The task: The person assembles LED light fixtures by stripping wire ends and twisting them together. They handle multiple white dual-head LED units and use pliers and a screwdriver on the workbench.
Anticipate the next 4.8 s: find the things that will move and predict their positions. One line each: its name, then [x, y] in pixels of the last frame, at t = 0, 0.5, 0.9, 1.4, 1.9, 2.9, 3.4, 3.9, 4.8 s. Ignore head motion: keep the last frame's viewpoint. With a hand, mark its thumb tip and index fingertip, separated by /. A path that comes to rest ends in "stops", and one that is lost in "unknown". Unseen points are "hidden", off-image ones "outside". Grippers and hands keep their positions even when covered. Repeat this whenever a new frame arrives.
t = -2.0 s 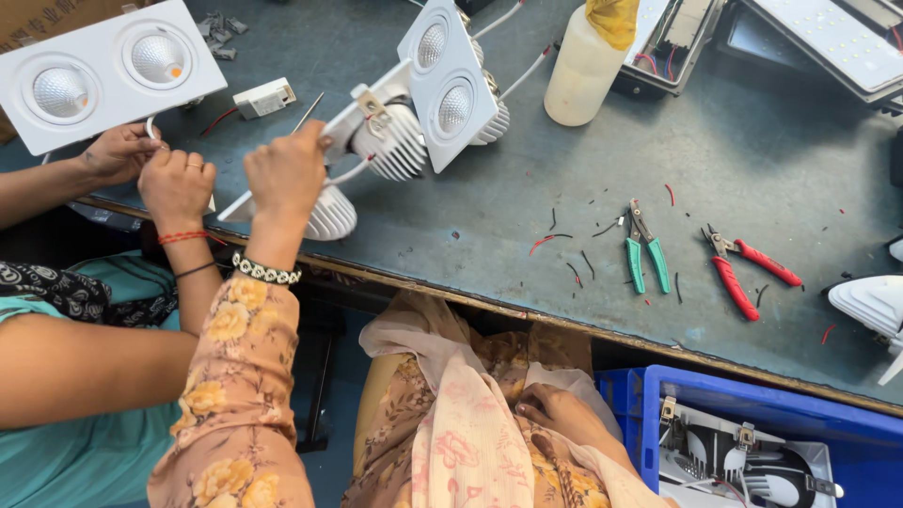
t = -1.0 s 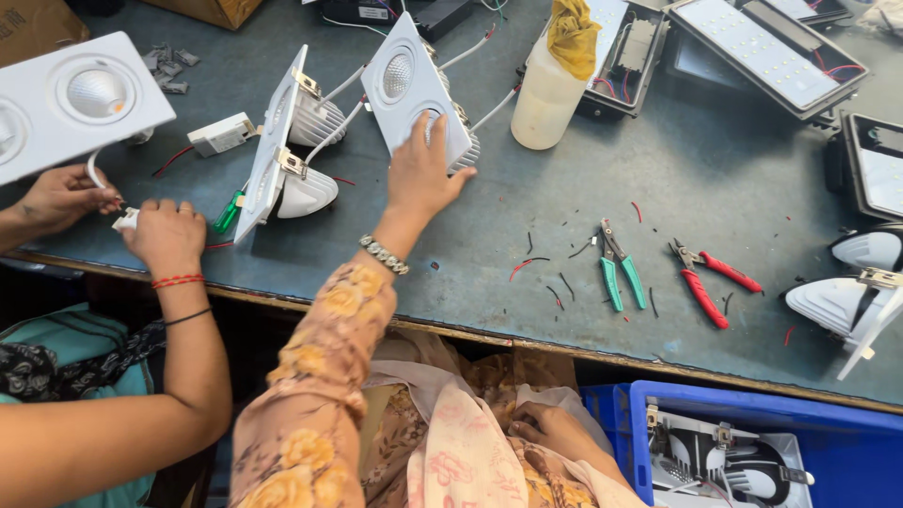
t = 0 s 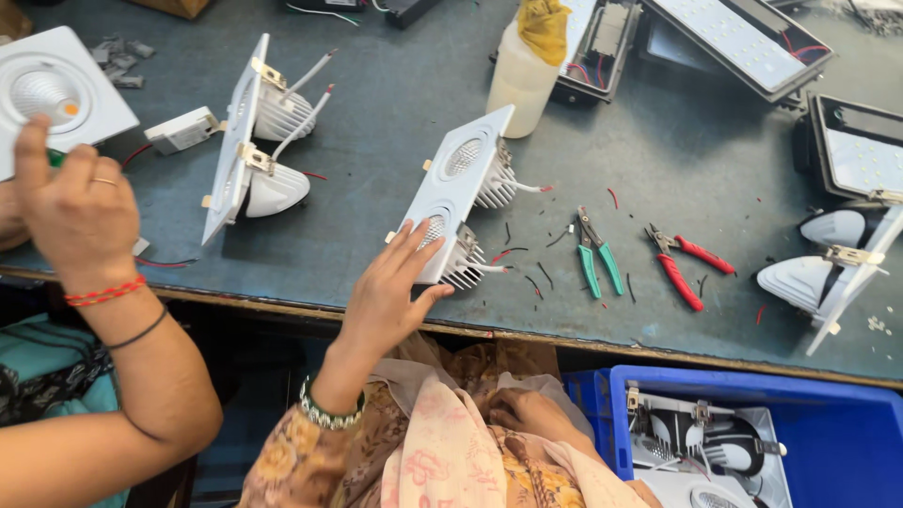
left hand: [447, 289]/[440, 243] [522, 292]/[519, 284] [518, 315]/[515, 312] [516, 320]/[514, 314] [513, 323]/[517, 319] [520, 337]/[522, 335] [522, 334]/[525, 334] [514, 349]/[521, 344] [520, 336]/[520, 331]
right hand: [495, 414]/[497, 404] [497, 408]/[492, 396] [549, 330]/[554, 313] [532, 318]/[537, 313] [533, 326]/[536, 327] [543, 339]/[536, 336] [538, 339]/[534, 344] [533, 347]/[527, 358] [532, 336]/[540, 332]

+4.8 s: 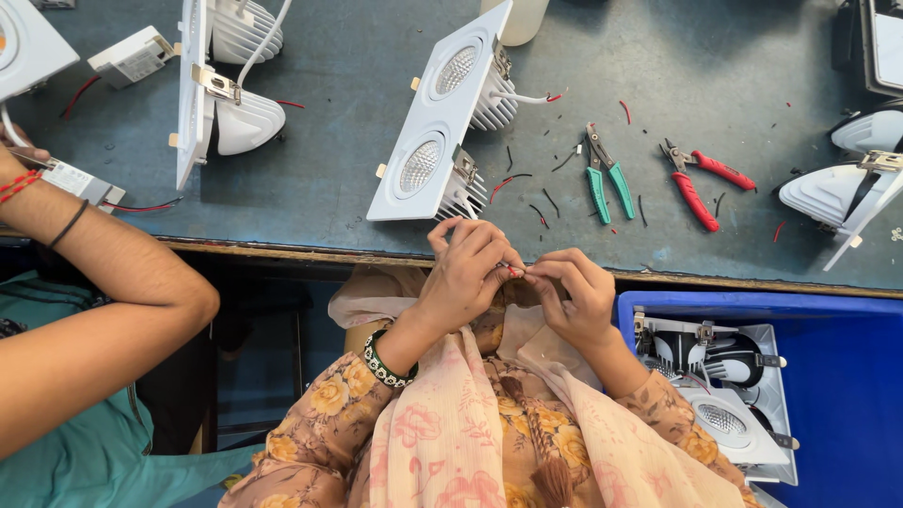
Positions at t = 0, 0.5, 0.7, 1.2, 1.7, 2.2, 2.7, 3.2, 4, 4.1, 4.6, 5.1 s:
left hand: [514, 272]/[514, 267] [512, 270]/[515, 270] [511, 274]/[513, 267] [507, 276]/[511, 266] [513, 272]/[515, 268] [514, 273]/[515, 269] [513, 273]/[517, 267] [518, 276]/[523, 266] [516, 280]/[516, 270] [515, 278]/[515, 271] [512, 280]/[508, 273] [509, 294]/[506, 286]
right hand: [528, 272]/[536, 267] [543, 274]/[527, 286] [528, 283]/[526, 269] [529, 274]/[534, 273] [541, 281]/[531, 291] [530, 281]/[534, 276] [529, 276]/[524, 280] [538, 294]/[559, 278] [524, 285]/[532, 276] [524, 286]/[534, 273] [499, 298]/[503, 281] [531, 294]/[519, 285]

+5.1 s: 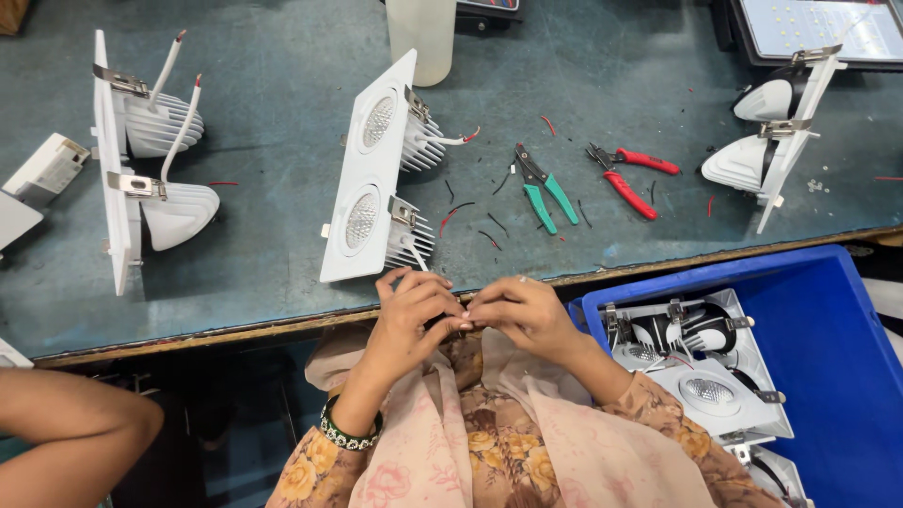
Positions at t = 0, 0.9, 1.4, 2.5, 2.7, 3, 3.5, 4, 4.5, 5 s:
right hand: [485, 318]/[471, 313] [479, 315]/[482, 307] [488, 307]/[485, 316] [486, 311]/[490, 306] [490, 304]/[487, 308] [498, 310]/[491, 322] [487, 319]/[473, 316] [481, 318]/[485, 314] [482, 314]/[489, 314] [481, 315]/[482, 324]

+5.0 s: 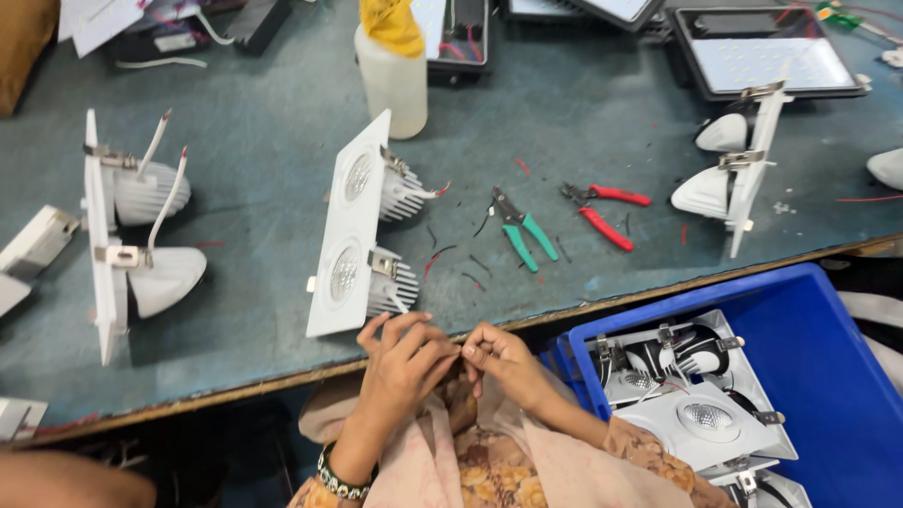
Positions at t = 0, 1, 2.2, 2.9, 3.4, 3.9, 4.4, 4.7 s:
right hand: [468, 348]/[470, 356] [462, 360]/[464, 366] [467, 367]/[464, 356] [465, 368]/[462, 358] [464, 368]/[463, 358] [463, 364]/[461, 364] [462, 361]/[460, 369] [460, 365]/[458, 373]

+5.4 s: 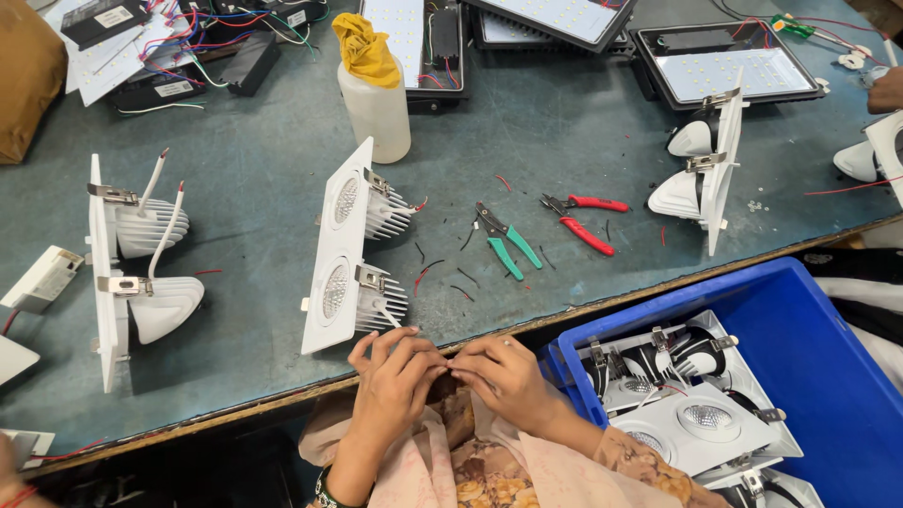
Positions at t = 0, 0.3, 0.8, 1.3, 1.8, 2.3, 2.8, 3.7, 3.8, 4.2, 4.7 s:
right hand: [459, 374]/[455, 363] [453, 367]/[457, 361] [451, 369]/[457, 362] [455, 369]/[458, 377] [458, 368]/[455, 380] [459, 372]/[455, 382] [468, 374]/[464, 384] [454, 376]/[453, 362] [455, 375]/[454, 363] stops

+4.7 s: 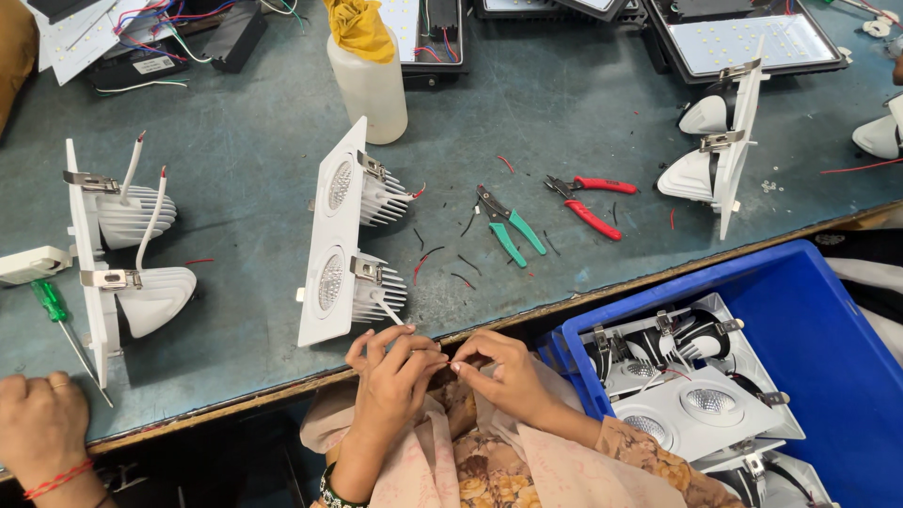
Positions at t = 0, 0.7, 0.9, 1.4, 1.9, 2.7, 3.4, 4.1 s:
left hand: [439, 364]/[438, 357] [436, 363]/[441, 359] [440, 362]/[441, 359] [444, 363]/[440, 357] [441, 358]/[442, 356] [442, 356]/[439, 350] [408, 367]/[370, 334] [400, 358]/[384, 375]
right hand: [457, 368]/[459, 362] [465, 365]/[463, 375] [470, 371]/[468, 368] [457, 368]/[461, 359] [463, 360]/[459, 370] [465, 364]/[462, 371] [499, 350]/[495, 357] [495, 329]/[491, 334]

